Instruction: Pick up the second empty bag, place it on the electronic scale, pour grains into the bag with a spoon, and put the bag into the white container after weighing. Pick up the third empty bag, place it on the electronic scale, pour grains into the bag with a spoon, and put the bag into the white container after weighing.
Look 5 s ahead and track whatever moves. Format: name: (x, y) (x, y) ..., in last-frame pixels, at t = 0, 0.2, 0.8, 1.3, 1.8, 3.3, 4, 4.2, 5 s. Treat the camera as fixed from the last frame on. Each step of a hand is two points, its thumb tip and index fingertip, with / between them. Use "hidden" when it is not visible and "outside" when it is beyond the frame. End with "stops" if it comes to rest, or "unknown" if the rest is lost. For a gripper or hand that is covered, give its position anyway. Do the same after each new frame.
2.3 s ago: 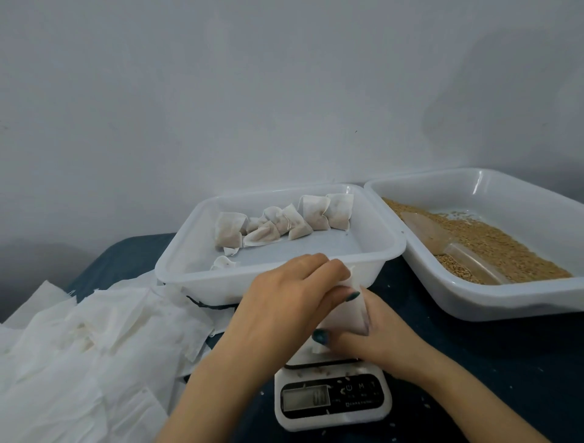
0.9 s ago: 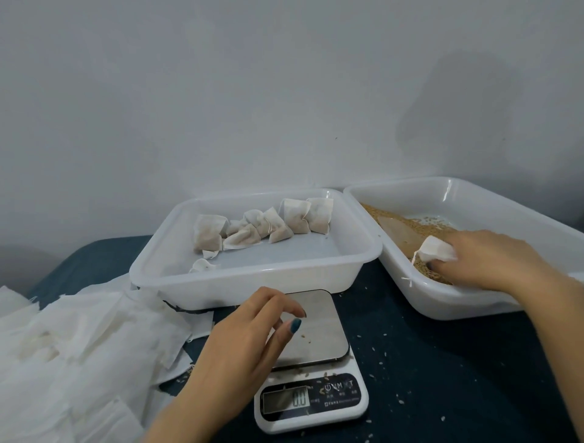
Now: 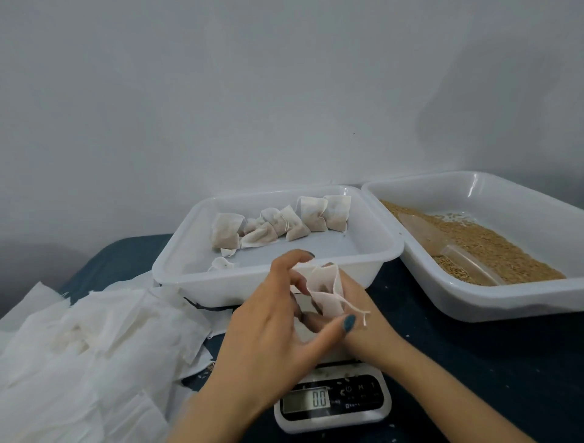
white drawstring bag: (324, 294) (321, 290) (318, 322) (314, 324) (308, 323) (241, 260) stops
white drawstring bag: hidden hidden hidden hidden hidden (213, 325) (213, 324) (223, 311) (314, 309)
left hand: (353, 327)/(320, 263) (342, 285)/(318, 264) (288, 292)/(288, 287) (283, 288)/(282, 291) (290, 307)/(266, 323) (203, 354)/(222, 317) (226, 294)/(225, 296) (235, 284)/(239, 288) (312, 287)/(317, 274)
right hand: (308, 327)/(313, 297) (297, 312)/(320, 279) (351, 271)/(349, 296) (339, 293)/(354, 307) (345, 287)/(357, 303) (332, 293)/(346, 310) (330, 297)/(345, 311) (328, 296)/(343, 311) (323, 293)/(311, 297)

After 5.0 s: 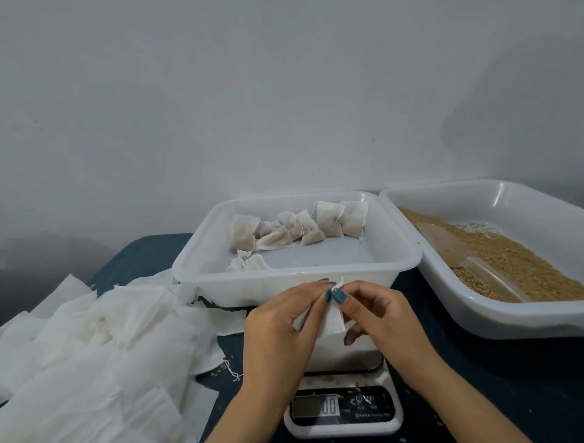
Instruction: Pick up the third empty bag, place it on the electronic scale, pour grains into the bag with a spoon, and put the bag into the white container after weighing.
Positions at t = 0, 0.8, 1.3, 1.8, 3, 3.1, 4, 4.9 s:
white drawstring bag: (327, 315) (325, 316) (322, 314) (316, 314) (314, 318) stops
clear plastic scoop: (464, 258) (464, 258) (464, 258) (464, 258) (464, 258) (464, 258) (493, 248) (473, 253)
left hand: (325, 293)/(331, 281) (358, 337)/(327, 264) (322, 325)/(327, 291) (326, 325)/(333, 296) (325, 335)/(309, 323) (329, 335)/(309, 323) (333, 338)/(312, 324) (333, 338)/(314, 324)
right hand: (336, 300)/(324, 303) (338, 292)/(339, 306) (335, 303)/(339, 293) (312, 340)/(321, 316) (390, 257)/(377, 253) (413, 254)/(404, 238) (520, 261)/(519, 254) (479, 249)/(484, 266)

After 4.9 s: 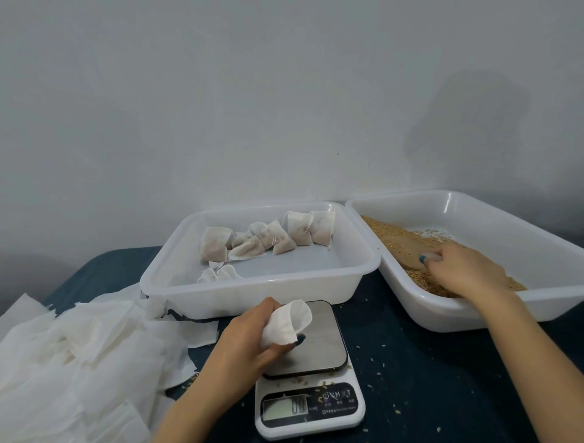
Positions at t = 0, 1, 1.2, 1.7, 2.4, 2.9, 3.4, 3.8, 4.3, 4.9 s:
white drawstring bag: (284, 325) (258, 309) (257, 308) (269, 320) (275, 323) (269, 318) (268, 318) (268, 317) (263, 316) (235, 308)
clear plastic scoop: (424, 256) (351, 273) (351, 270) (345, 269) (347, 261) (334, 258) (335, 254) (340, 252) (347, 250) (368, 244)
left hand: (301, 340)/(283, 328) (274, 315)/(268, 300) (272, 315)/(265, 300) (292, 329)/(278, 306) (303, 330)/(291, 311) (294, 324)/(284, 309) (294, 322)/(284, 307) (293, 322)/(283, 308) (291, 318)/(279, 303) (270, 316)/(261, 277)
right hand: (429, 252)/(434, 268) (366, 264)/(353, 257) (371, 260)/(359, 257) (371, 264)/(351, 253) (370, 254)/(353, 241) (356, 254)/(340, 241) (359, 246)/(345, 235) (361, 245)/(347, 230) (372, 245)/(355, 234) (383, 245)/(371, 240)

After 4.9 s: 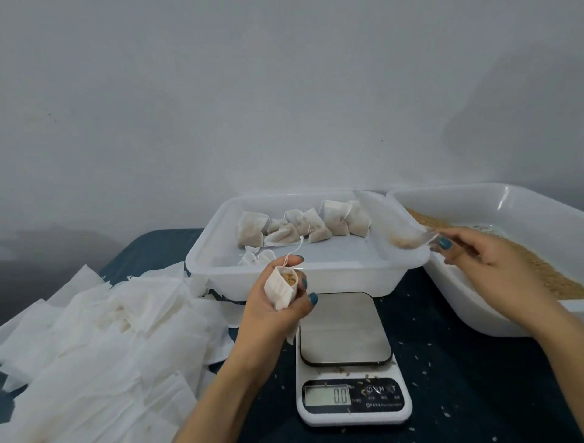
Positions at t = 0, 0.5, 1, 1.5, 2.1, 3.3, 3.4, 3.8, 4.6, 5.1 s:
white drawstring bag: (283, 292) (285, 297) (305, 308) (326, 301) (335, 315) (331, 317) (335, 319) (321, 234) (300, 259) (300, 259)
white drawstring bag: (228, 314) (228, 314) (228, 314) (228, 314) (228, 314) (228, 314) (228, 314) (228, 314) (228, 314) (242, 305)
clear plastic scoop: (422, 237) (464, 249) (471, 259) stops
left hand: (318, 304)/(309, 263) (305, 295)/(310, 278) (323, 323)/(328, 301) (337, 304)/(334, 269) (323, 298)/(329, 297) (318, 295)/(315, 280) (325, 299)/(323, 280) (310, 207)/(313, 206) (295, 299)/(290, 314) (235, 304)/(244, 303)
right hand: (440, 238)/(424, 232) (478, 247)/(489, 242) (312, 301)/(313, 294) (329, 266)/(331, 266) (379, 271)/(367, 274) (378, 289)/(392, 312) (378, 289)/(389, 312) (378, 287)/(389, 309) (379, 288)/(384, 306) (379, 291)/(383, 308)

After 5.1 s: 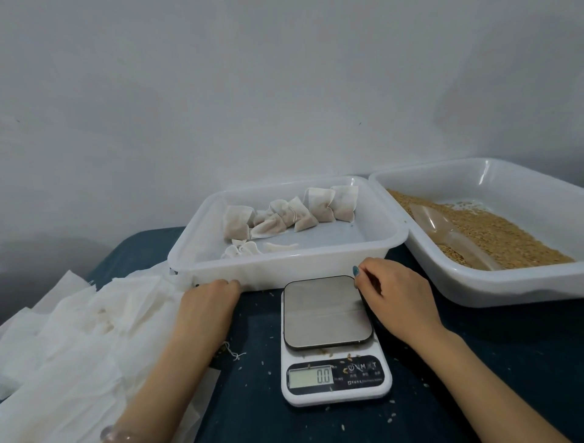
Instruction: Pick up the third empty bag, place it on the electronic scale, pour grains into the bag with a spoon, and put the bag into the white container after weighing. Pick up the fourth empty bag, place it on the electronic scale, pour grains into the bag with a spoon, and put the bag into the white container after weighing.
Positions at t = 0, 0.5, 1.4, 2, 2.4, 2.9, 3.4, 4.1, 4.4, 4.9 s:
white drawstring bag: (230, 297) (238, 285) (301, 270) (297, 280) (293, 278) (293, 283) (291, 285) (298, 284) (300, 288) (299, 299)
left hand: (220, 297)/(229, 296) (220, 278)/(231, 268) (285, 277)/(279, 264) (281, 289)/(286, 276) (278, 286)/(279, 273) (299, 287)/(278, 262) (307, 287)/(303, 286) (285, 278)/(295, 272) (279, 279)/(288, 268) (327, 325)/(305, 261)
right hand: (358, 272)/(363, 289) (356, 271)/(359, 287) (335, 269)/(326, 266) (334, 274)/(341, 265) (336, 272)/(344, 269) (328, 289)/(346, 285) (324, 286)/(340, 286) (318, 285)/(324, 285) (311, 307)/(314, 279) (317, 292)/(310, 287)

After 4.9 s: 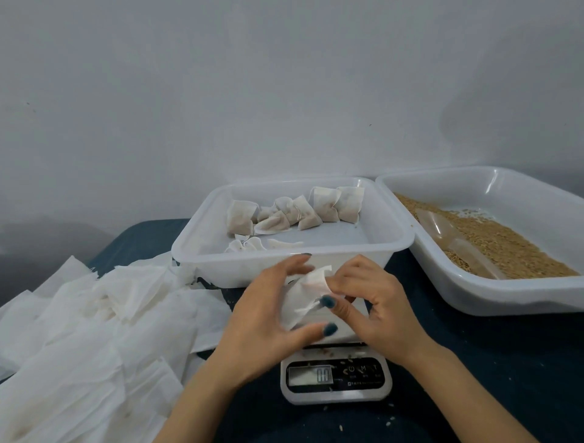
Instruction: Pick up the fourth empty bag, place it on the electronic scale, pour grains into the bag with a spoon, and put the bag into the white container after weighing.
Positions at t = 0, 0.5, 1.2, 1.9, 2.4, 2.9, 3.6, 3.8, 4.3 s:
white drawstring bag: (304, 297) (299, 295) (303, 298) (306, 302) (306, 302) (297, 292) (288, 286) (287, 287) (291, 292)
clear plastic scoop: (454, 241) (454, 241) (452, 239) (476, 229) (463, 235) (463, 219) (406, 224) (383, 237) (377, 241)
left hand: (331, 325)/(312, 259) (303, 314)/(299, 286) (308, 315)/(301, 296) (309, 320)/(306, 297) (309, 319)/(307, 297) (309, 308)/(302, 289) (301, 298)/(292, 285) (298, 299)/(289, 285) (302, 305)/(293, 286)
right hand: (323, 291)/(315, 285) (353, 265)/(325, 276) (465, 246)/(481, 259) (508, 246)/(499, 241) (479, 237)/(481, 251) (476, 220)/(492, 238) (428, 219)/(412, 212) (405, 230)/(390, 219) (398, 229)/(379, 220)

